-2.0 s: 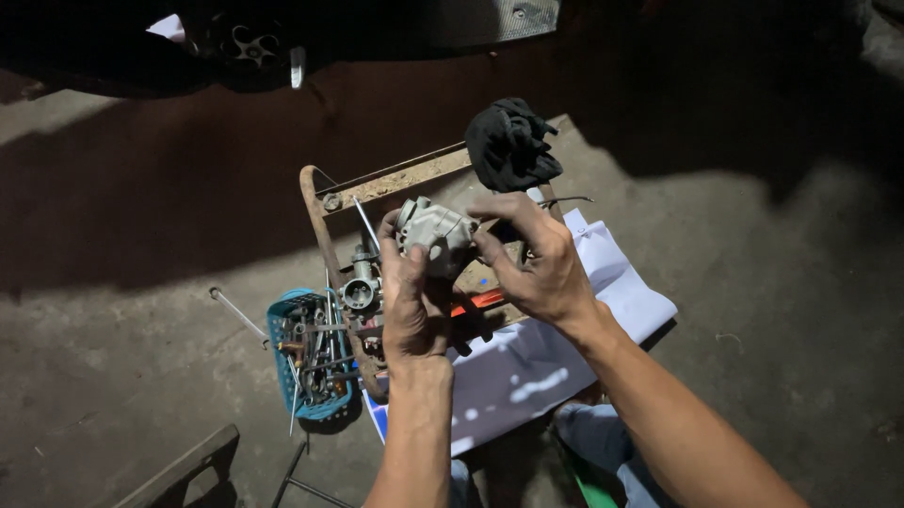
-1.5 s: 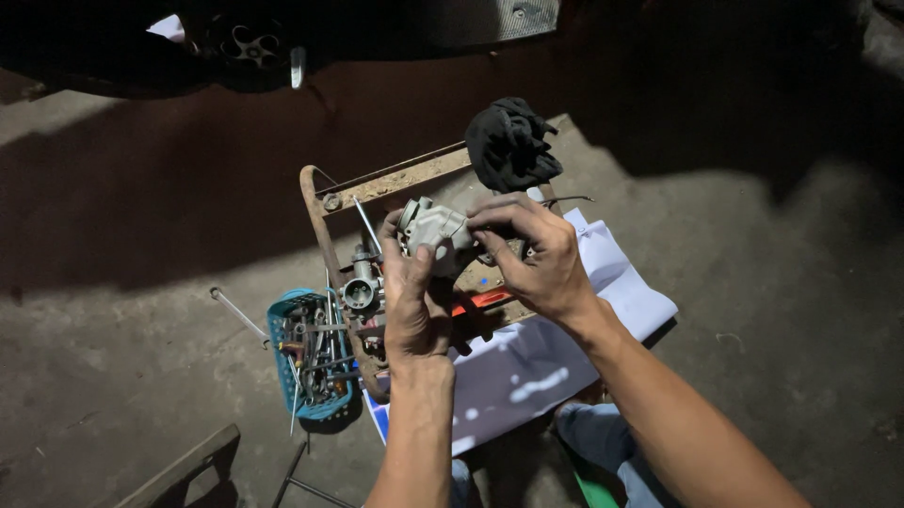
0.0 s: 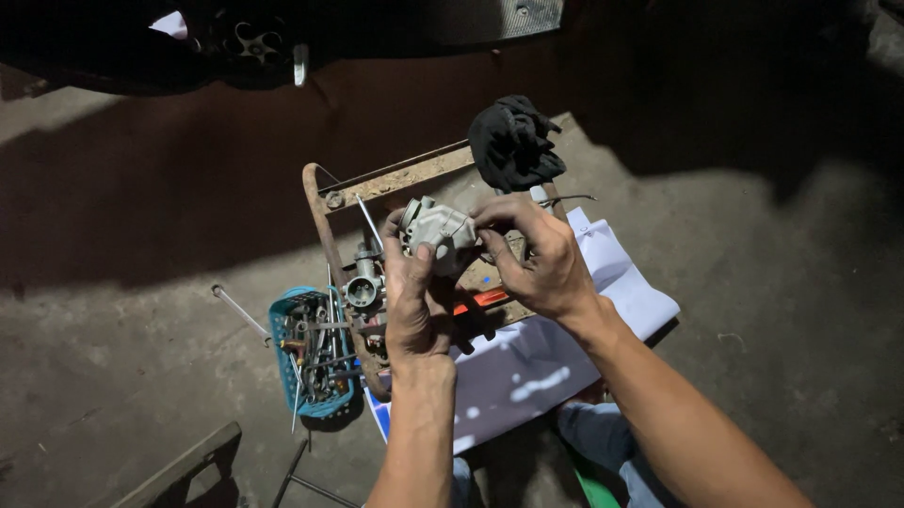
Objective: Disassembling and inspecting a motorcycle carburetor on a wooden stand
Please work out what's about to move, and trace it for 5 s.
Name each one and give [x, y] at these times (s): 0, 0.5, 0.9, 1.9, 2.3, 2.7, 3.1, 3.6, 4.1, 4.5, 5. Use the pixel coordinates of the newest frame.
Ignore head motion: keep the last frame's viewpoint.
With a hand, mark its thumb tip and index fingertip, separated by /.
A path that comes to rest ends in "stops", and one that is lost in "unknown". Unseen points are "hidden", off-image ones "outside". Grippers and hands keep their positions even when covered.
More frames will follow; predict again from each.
gray metal carburetor: [438, 236] [437, 235] [439, 233] [436, 233] [438, 234] [444, 232] [446, 232] [448, 233] [414, 232] [414, 239] [445, 229]
left hand: [424, 247]/[402, 217] [433, 245]/[401, 217] [444, 264]/[404, 217] [452, 268]/[400, 217] [460, 268]/[402, 215] [459, 268]/[408, 210] [469, 274]/[411, 212] [468, 271]/[413, 210] [385, 244]/[400, 212] [378, 251]/[395, 229] [408, 233]/[419, 210]
right hand: [480, 224]/[473, 220] [480, 224]/[475, 221] [480, 224]/[476, 213] [486, 228]/[475, 213] [482, 225]/[482, 221] [484, 226]/[489, 224] [489, 218]/[484, 217] [488, 222]/[486, 217] [511, 234]/[506, 218] [519, 237]/[513, 229] [516, 223]/[522, 207]

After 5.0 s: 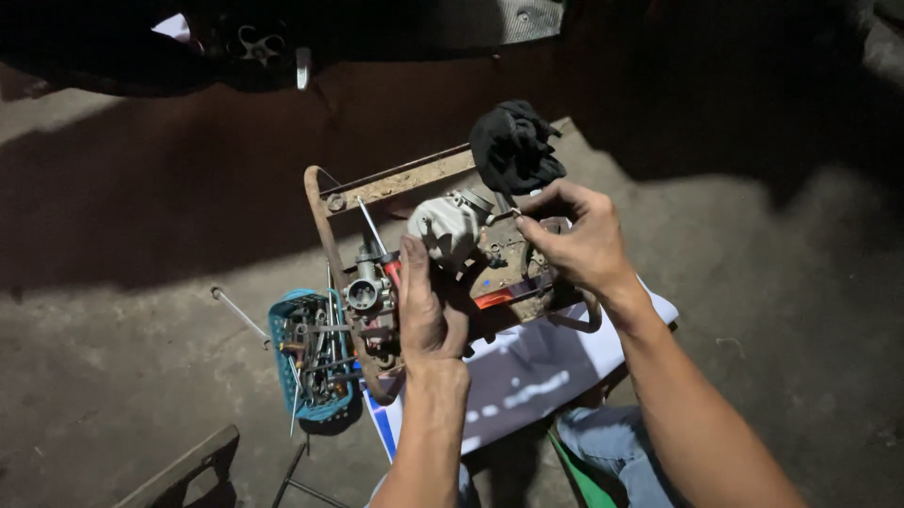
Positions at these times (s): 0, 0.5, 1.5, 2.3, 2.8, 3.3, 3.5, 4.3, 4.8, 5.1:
gray metal carburetor: [448, 230] [468, 237] stops
left hand: [412, 234]/[421, 211] [494, 276]/[446, 224] [496, 273]/[447, 216] stops
right hand: [518, 225]/[524, 208] [510, 217]/[505, 205] [505, 219]/[499, 216] [511, 215]/[500, 211] [516, 216]/[507, 212] [510, 216]/[497, 212] [513, 215]/[498, 202] [512, 218]/[502, 207] [510, 220]/[501, 205] [504, 218]/[500, 213]

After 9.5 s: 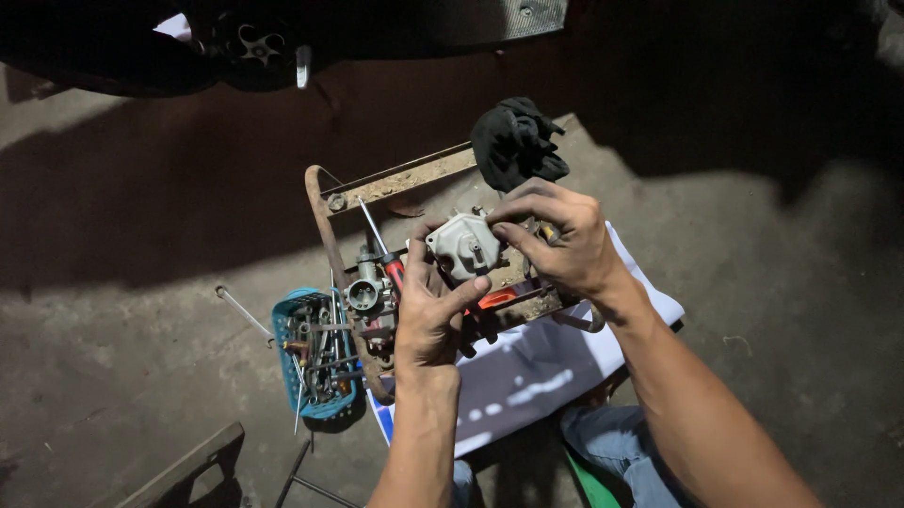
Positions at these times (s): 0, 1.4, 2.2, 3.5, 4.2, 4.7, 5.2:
left hand: [492, 283]/[445, 220] [488, 281]/[444, 221] [483, 277]/[442, 221] stops

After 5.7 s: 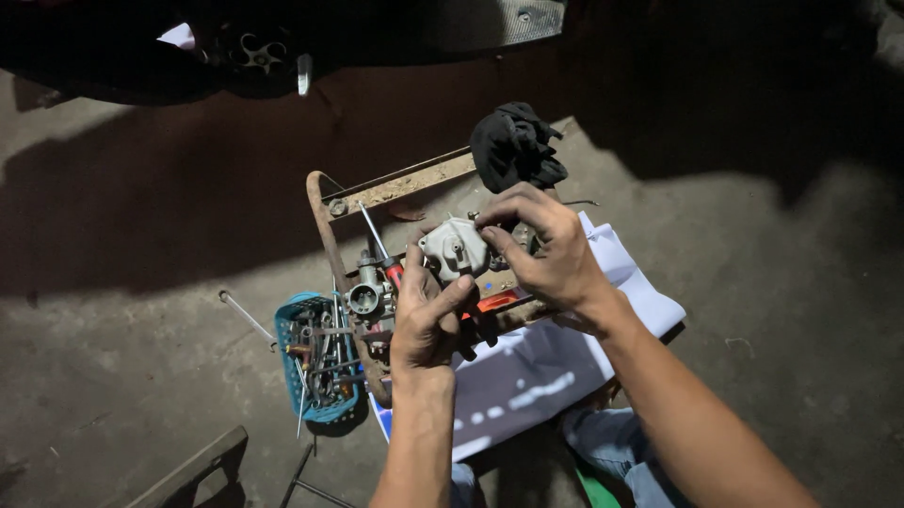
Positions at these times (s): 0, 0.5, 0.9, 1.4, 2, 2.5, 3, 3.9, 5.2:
gray metal carburetor: [456, 248] [451, 243] [435, 233] [432, 233] [420, 242] [425, 241] [422, 240] [415, 236] [421, 254]
small metal screw: [480, 229] [479, 225] [469, 238] [463, 241] [443, 248] [453, 258] hidden hidden hidden
left hand: [469, 278]/[435, 226] [456, 264]/[422, 207] [421, 252]/[407, 215] [398, 258]/[403, 220] [387, 267]/[410, 221] [392, 258]/[418, 216] [410, 249]/[408, 201] [471, 246]/[366, 202] [382, 252]/[393, 207]
right hand: [485, 227]/[480, 222] [486, 224]/[479, 220] [470, 236]/[472, 234] [463, 239]/[465, 232] [450, 257]/[441, 246] [451, 257]/[455, 248] [524, 197]/[488, 197] [499, 215]/[470, 211] [455, 279]/[460, 224]

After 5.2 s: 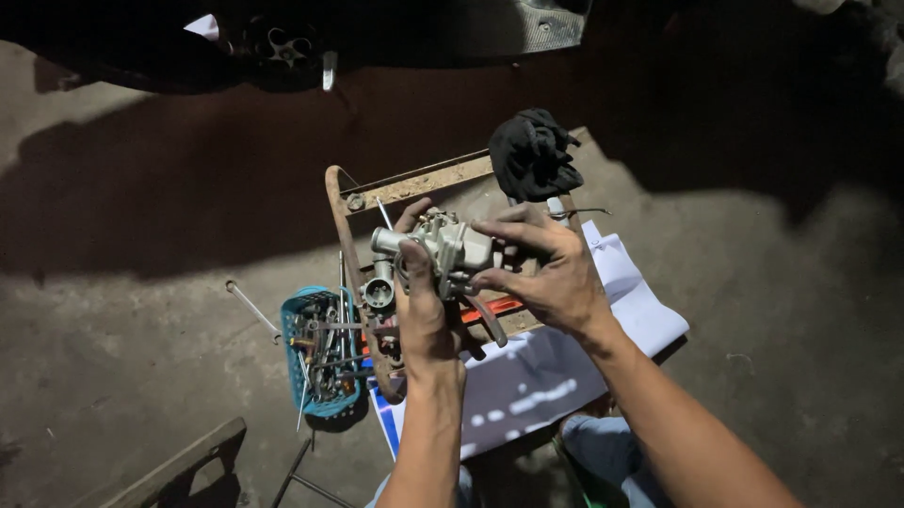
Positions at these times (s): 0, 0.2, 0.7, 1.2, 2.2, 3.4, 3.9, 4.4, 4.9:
small metal screw: hidden hidden hidden hidden hidden hidden [511, 230] [490, 224] [473, 231]
left hand: [406, 245]/[413, 203] [378, 238]/[415, 218] [381, 241]/[411, 232] [401, 232]/[426, 235] [399, 239]/[418, 242] [404, 238]/[421, 243] [398, 227]/[436, 226] [483, 262]/[401, 202] [473, 255]/[393, 209]
right hand: [472, 277]/[479, 223] [502, 231]/[494, 202] [557, 222]/[556, 214] [551, 233]/[559, 220] [510, 273]/[512, 263] [527, 263]/[524, 261] [516, 237]/[514, 223] [498, 224]/[499, 206] [482, 239]/[484, 227]

